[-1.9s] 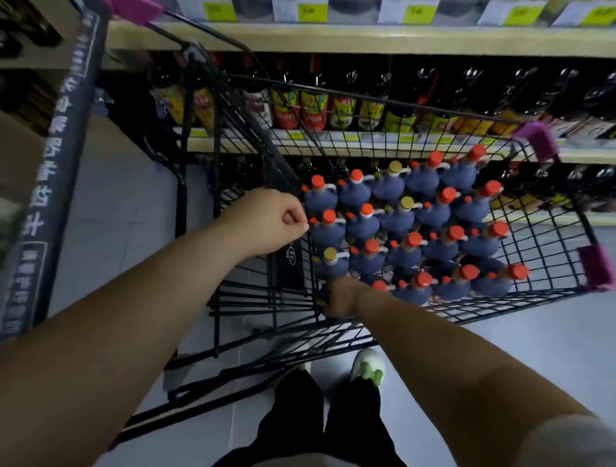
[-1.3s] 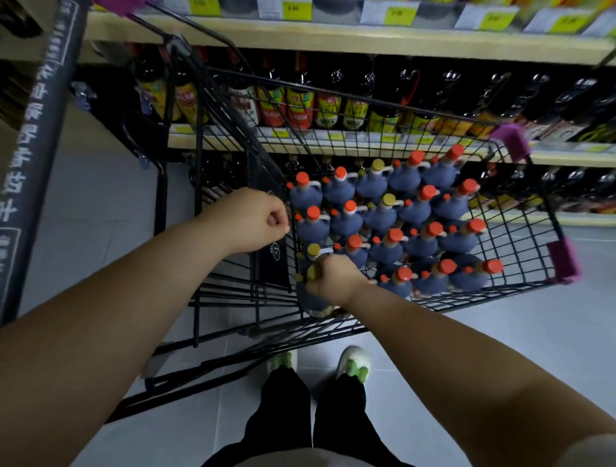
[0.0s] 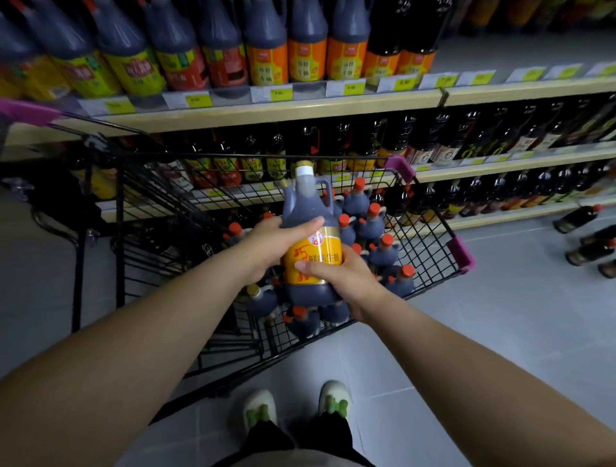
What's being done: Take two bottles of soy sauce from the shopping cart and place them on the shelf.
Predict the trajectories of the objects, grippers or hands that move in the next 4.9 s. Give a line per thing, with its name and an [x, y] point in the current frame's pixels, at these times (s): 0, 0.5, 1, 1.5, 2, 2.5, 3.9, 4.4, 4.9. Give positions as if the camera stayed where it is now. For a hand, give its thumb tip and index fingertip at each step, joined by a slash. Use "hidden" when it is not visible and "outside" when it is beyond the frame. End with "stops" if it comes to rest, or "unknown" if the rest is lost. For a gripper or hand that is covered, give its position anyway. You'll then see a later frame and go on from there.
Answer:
gold-capped soy sauce jug with yellow label: [312, 241] [323, 255] [315, 254] [312, 253] [311, 240] [420, 231] [615, 63] [579, 14] [540, 22]
gold-capped soy sauce jug with yellow label: [261, 299] [261, 297] [263, 298] [263, 296] [252, 271] [340, 247] [561, 58] [542, 19] [524, 21]
left hand: [324, 223]/[315, 227] [268, 304]/[247, 285] [281, 307]/[252, 286] [271, 292]/[259, 288] [255, 245]/[233, 231] [364, 205]/[344, 191] [575, 55]/[556, 38] [550, 23]/[546, 1] [543, 4]/outside
right hand: [298, 269]/[305, 252] [307, 271]/[330, 263] [299, 271]/[323, 263] [298, 274]/[321, 262] [294, 258]/[317, 246] [393, 255]/[406, 234] [574, 99]/[602, 70] [547, 40]/[577, 10] [516, 51]/[539, 27]

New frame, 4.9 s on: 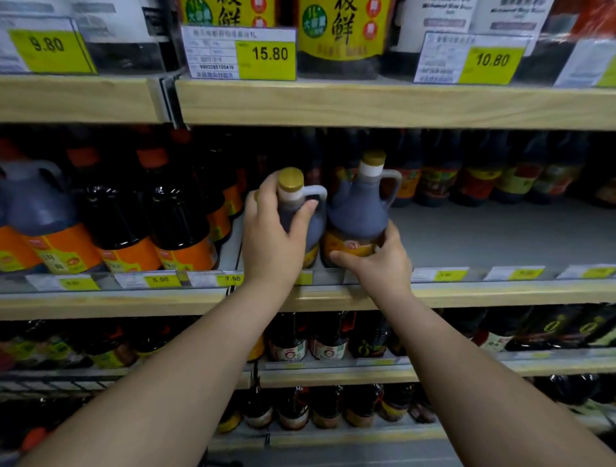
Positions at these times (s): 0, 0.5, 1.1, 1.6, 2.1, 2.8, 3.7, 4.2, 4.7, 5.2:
gold-capped soy sauce jug with yellow label: [358, 214] [352, 211] [353, 212] [353, 212] [353, 212] [352, 210] [234, 213] [234, 220] stops
gold-capped soy sauce jug with yellow label: [297, 220] [298, 208] [269, 206] [261, 194] [252, 188] [257, 178] [257, 178] [257, 178] [257, 178] hidden
left hand: [312, 202]/[282, 172] [314, 188]/[274, 171] [287, 240]/[254, 211] [254, 250]/[247, 218] [240, 257]/[243, 232] [338, 269]/[325, 229] [233, 278]/[208, 238] [168, 339]/[175, 300] outside unknown
right hand: [332, 249]/[376, 216] [330, 248]/[374, 218] [294, 278]/[290, 245] [266, 263]/[273, 223] [261, 258]/[267, 226] [374, 228]/[373, 224] [254, 233]/[263, 219] [224, 304]/[239, 288] outside unknown

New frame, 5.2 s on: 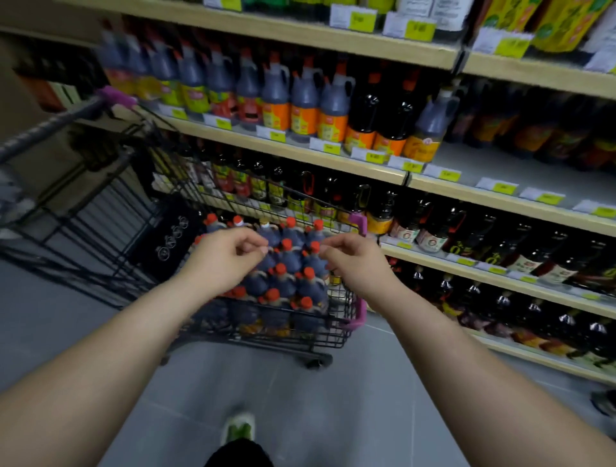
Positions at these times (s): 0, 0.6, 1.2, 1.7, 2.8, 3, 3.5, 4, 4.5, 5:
red-capped soy sauce jug with dark red label: [212, 310] [212, 310] [212, 310] [212, 302] [186, 224] [193, 224] [234, 226] [266, 252] [263, 263] [260, 264]
left hand: [265, 249]/[267, 247] [153, 232]/[157, 231] [170, 228]/[173, 230] [181, 226]/[185, 228] [170, 227]/[191, 207] [183, 215]/[193, 208] [222, 206]/[221, 214] [210, 279]/[213, 264] [229, 295]/[225, 271] [226, 294]/[224, 270]
right hand: [321, 245]/[320, 247] [195, 243]/[194, 245] [200, 271]/[205, 273] [203, 288]/[208, 292] [186, 180]/[199, 188] [191, 204]/[221, 206] [189, 233]/[229, 238] [226, 245]/[263, 261] [231, 260]/[260, 271] [229, 257]/[258, 272]

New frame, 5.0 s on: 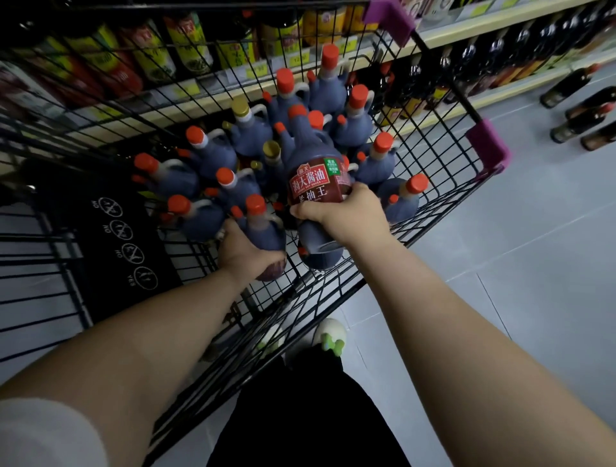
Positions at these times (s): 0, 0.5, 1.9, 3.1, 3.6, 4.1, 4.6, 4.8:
red-capped soy sauce jug with dark red label: [316, 178] [340, 122] outside outside outside outside stops
red-capped soy sauce jug with dark red label: [263, 236] [231, 200] outside outside outside outside outside outside
left hand: [289, 252]/[246, 225] [271, 200]/[234, 172] outside outside outside outside outside outside
right hand: [290, 204]/[333, 192] [299, 166]/[344, 148] outside outside outside outside outside outside

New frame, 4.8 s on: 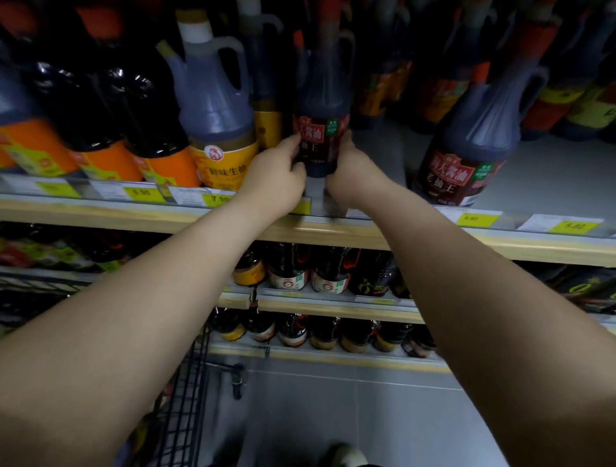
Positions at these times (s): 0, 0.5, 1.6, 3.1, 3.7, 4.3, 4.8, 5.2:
red-capped soy sauce jug with dark red label: [474, 130] [474, 130] [448, 133] [292, 134] stops
left hand: [299, 164]/[298, 131] [296, 176]/[294, 141] [415, 201]/[409, 157] [160, 350]/[186, 311] unknown
right hand: [330, 180]/[349, 125] [331, 178]/[335, 142] [477, 156]/[467, 157] [235, 327]/[239, 299] unknown

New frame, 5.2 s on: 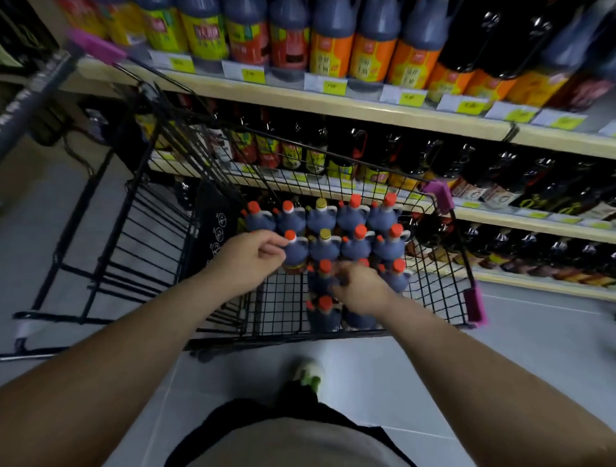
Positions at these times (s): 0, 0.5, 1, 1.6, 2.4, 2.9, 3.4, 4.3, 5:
red-capped soy sauce jug with orange label: [325, 315] [320, 311] [317, 297] [291, 248] [383, 243] [408, 258] [393, 264] [392, 267] [516, 268]
red-capped soy sauce jug with orange label: [323, 277] [323, 277] [323, 277] [323, 277] [323, 277] [323, 277] [322, 280] [325, 262] [432, 239]
left hand: [281, 251]/[290, 244] [278, 247]/[283, 243] [283, 256]/[288, 247] [283, 268]/[316, 227] [411, 242]/[388, 225] [320, 281]/[314, 259] [333, 304]/[319, 275] [337, 277]/[321, 245] [470, 231]/[452, 232]
right hand: [330, 286]/[331, 282] [314, 308]/[318, 303] [310, 282]/[320, 281] [323, 193]/[325, 204] [338, 272]/[395, 260] [373, 268]/[410, 273] [363, 271]/[403, 275] [359, 274]/[398, 278] [477, 281]/[504, 279]

